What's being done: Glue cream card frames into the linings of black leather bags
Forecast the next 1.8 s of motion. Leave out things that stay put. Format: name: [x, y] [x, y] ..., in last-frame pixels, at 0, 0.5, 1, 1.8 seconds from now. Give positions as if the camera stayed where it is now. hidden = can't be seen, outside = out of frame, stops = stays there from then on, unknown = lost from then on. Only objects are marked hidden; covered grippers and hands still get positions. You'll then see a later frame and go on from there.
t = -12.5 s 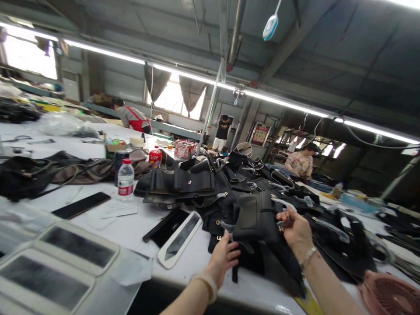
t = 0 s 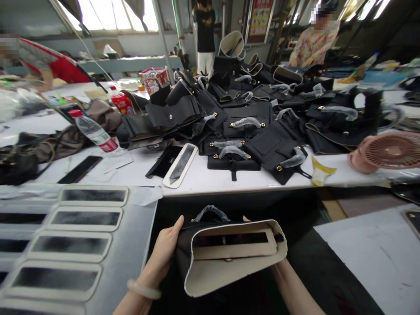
black leather bag with cream lining and wrapped handle: [223, 252] [231, 249] [239, 246] [227, 243]

